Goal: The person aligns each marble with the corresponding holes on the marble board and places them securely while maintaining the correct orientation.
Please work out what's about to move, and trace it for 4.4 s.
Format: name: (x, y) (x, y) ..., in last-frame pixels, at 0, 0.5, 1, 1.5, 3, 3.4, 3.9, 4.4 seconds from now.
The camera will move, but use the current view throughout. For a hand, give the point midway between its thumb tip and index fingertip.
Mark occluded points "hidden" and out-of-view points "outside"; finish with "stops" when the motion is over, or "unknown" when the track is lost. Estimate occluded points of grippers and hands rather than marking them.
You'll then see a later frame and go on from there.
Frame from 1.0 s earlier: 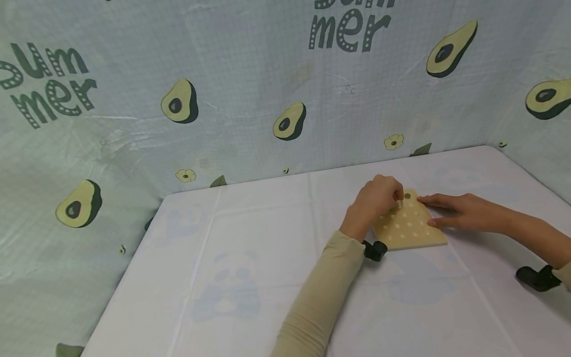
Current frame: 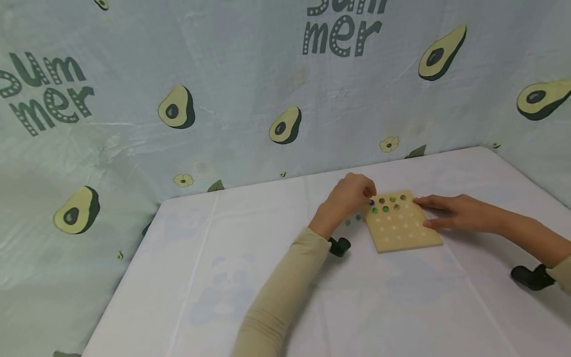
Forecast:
dark brown glass marble: hidden (351, 210) (351, 210) (349, 209) (351, 199) (353, 196) (356, 193) (360, 193)
left hand: (368, 199) (345, 209) (346, 212) (346, 212) (348, 199) (351, 198) (354, 194) (357, 193)

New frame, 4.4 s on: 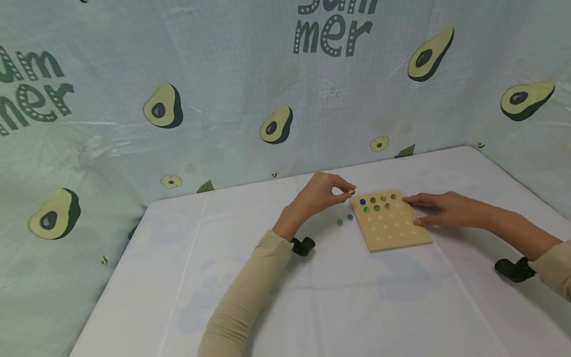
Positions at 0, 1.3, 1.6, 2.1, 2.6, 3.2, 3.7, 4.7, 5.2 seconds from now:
dark brown glass marble: (352, 192) (381, 194) (387, 193) (393, 196) (396, 197) (397, 200) (397, 203) stops
left hand: (349, 193) (379, 195) (383, 193) (390, 196) (393, 196) (395, 200) (394, 202) (397, 201) (351, 196)

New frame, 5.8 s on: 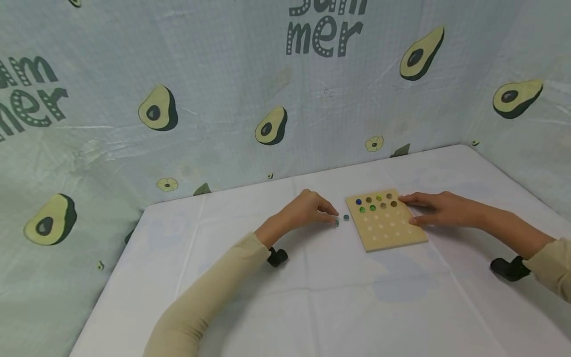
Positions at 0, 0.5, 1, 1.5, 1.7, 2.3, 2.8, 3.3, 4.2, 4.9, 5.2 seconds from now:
green glass marble: (336, 222) (336, 222) (337, 220) (339, 213) (339, 209) (342, 207) (347, 208) (356, 208) (363, 210) stops
left hand: (333, 219) (332, 224) (333, 222) (334, 213) (336, 210) (338, 208) (343, 208) (353, 209) (361, 212) stops

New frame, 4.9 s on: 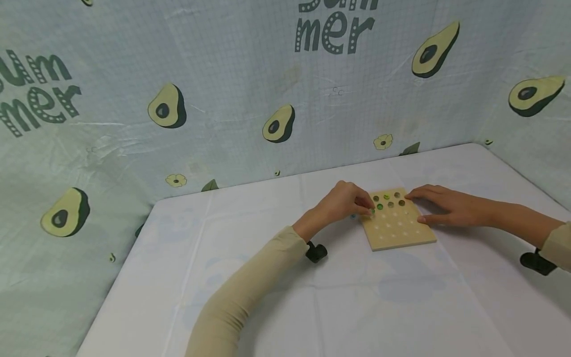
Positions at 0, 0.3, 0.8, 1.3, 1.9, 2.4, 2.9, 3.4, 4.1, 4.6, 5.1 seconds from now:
light blue glass marble: (353, 216) (353, 216) (353, 216) (353, 216) (353, 216) (353, 216) (354, 215) (371, 211) (386, 211) (383, 210) (382, 213)
left hand: (369, 212) (370, 214) (369, 216) (370, 217) (347, 203) (348, 214) (351, 215) (367, 213) (381, 212) stops

